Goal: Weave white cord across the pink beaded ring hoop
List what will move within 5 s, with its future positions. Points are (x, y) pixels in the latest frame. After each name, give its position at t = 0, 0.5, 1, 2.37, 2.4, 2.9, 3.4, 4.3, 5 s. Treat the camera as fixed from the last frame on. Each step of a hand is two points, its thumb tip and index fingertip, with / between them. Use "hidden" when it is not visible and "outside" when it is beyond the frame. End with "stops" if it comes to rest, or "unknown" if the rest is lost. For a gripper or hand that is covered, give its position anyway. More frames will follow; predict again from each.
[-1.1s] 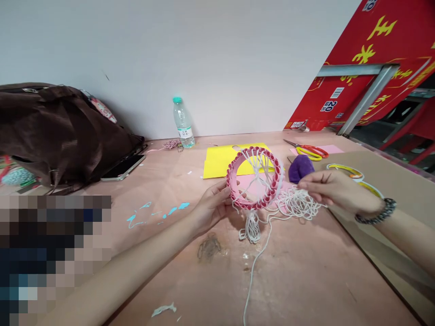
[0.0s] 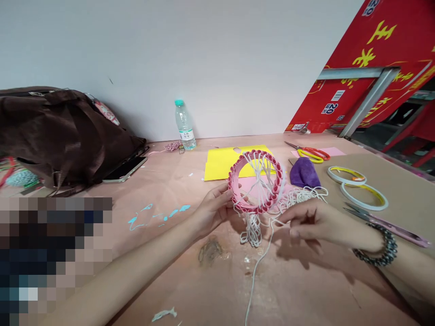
white cord: (294, 200) (300, 198) (297, 205) (295, 208) (300, 200) (296, 206) (300, 204) (309, 199) (298, 206)
right hand: (285, 230)/(271, 221) (282, 213)/(273, 204) (306, 190)/(299, 174) (297, 239)/(275, 189) (292, 242)/(272, 197) (306, 191)/(294, 180) unknown

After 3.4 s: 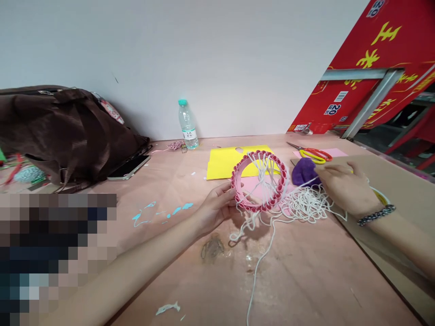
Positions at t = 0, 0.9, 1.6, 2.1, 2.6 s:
white cord: (302, 204) (311, 199) (299, 206) (311, 197) (301, 205)

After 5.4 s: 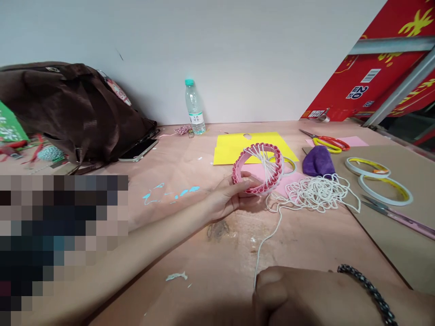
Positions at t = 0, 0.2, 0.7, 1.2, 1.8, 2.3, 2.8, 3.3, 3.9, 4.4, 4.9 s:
pink beaded ring hoop: (258, 169) (258, 169) (263, 176) (253, 169) (265, 182) (274, 196) (275, 198) (276, 204) (275, 198) (273, 206) (272, 210)
white cord: (314, 193) (315, 193) (303, 189) (314, 192) (313, 191) (317, 191) (317, 198) (349, 176) (355, 173) (336, 174) (338, 175)
long thin metal needle: hidden hidden (329, 247) (355, 140) (325, 170) (325, 174) (321, 179) (306, 223) (296, 221) (304, 237) (300, 247)
left hand: (254, 182)/(255, 178) (255, 183)/(253, 178) (261, 196)/(248, 176) (252, 187)/(245, 171) (261, 203)/(254, 179) (265, 215)/(262, 188) (265, 215)/(262, 188) (271, 217)/(267, 199) (267, 212)/(264, 197) (261, 205)/(253, 192) (259, 201)/(254, 194)
right hand: outside outside (317, 199)/(309, 196) (350, 143)/(360, 142) (323, 161)/(319, 168) (322, 165)/(322, 171) (318, 169)/(313, 175) (315, 187)/(308, 181) (312, 210)/(307, 185) (310, 209)/(308, 202) (308, 234)/(312, 209)

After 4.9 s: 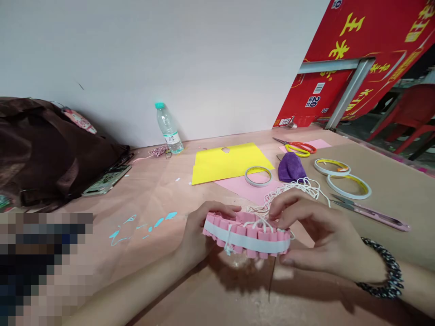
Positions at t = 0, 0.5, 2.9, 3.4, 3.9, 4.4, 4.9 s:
pink beaded ring hoop: (247, 235) (248, 205) (241, 196) (242, 195) (237, 190) (245, 199) (247, 202)
white cord: (298, 190) (295, 208) hidden (297, 203) (295, 201) (304, 195) (304, 195)
left hand: (235, 225)/(231, 216) (242, 223)/(231, 209) (227, 197)/(229, 202) (226, 198)/(229, 202) (222, 198)/(225, 200) (224, 199)/(229, 192) (250, 234)/(242, 227)
right hand: (281, 256)/(278, 231) (283, 211)/(278, 188) unknown

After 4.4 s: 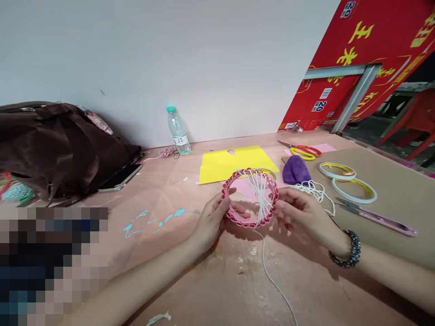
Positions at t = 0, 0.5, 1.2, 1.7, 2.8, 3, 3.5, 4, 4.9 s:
pink beaded ring hoop: (250, 198) (252, 201) (255, 194) (259, 188) (261, 188) (263, 186) (262, 187) (261, 188) (263, 185)
left hand: (231, 197)/(235, 191) (255, 231)/(247, 224) (243, 237)/(247, 242) (251, 234)/(257, 236) (253, 259)/(246, 262) (247, 229)/(245, 222) (256, 269)/(247, 275) (254, 254)/(254, 254) (260, 275)/(254, 277)
right hand: (274, 203)/(269, 199) (266, 214)/(271, 214) (269, 205)/(274, 209) (273, 202)/(277, 206) (275, 202)/(280, 206) (277, 200)/(280, 204) (275, 200)/(279, 203) (275, 200)/(280, 204) (277, 198)/(279, 200)

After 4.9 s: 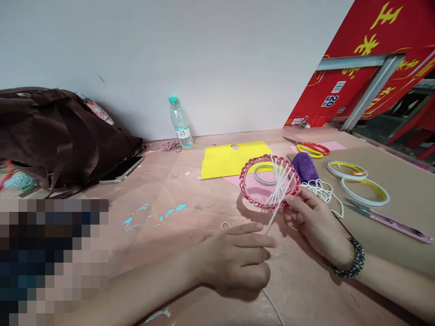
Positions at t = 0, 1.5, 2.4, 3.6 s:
white cord: (317, 191) (318, 191) (247, 237) (247, 232)
left hand: (263, 276)/(257, 277) (259, 250)/(249, 247) (257, 239)/(255, 239) (255, 239)/(253, 237)

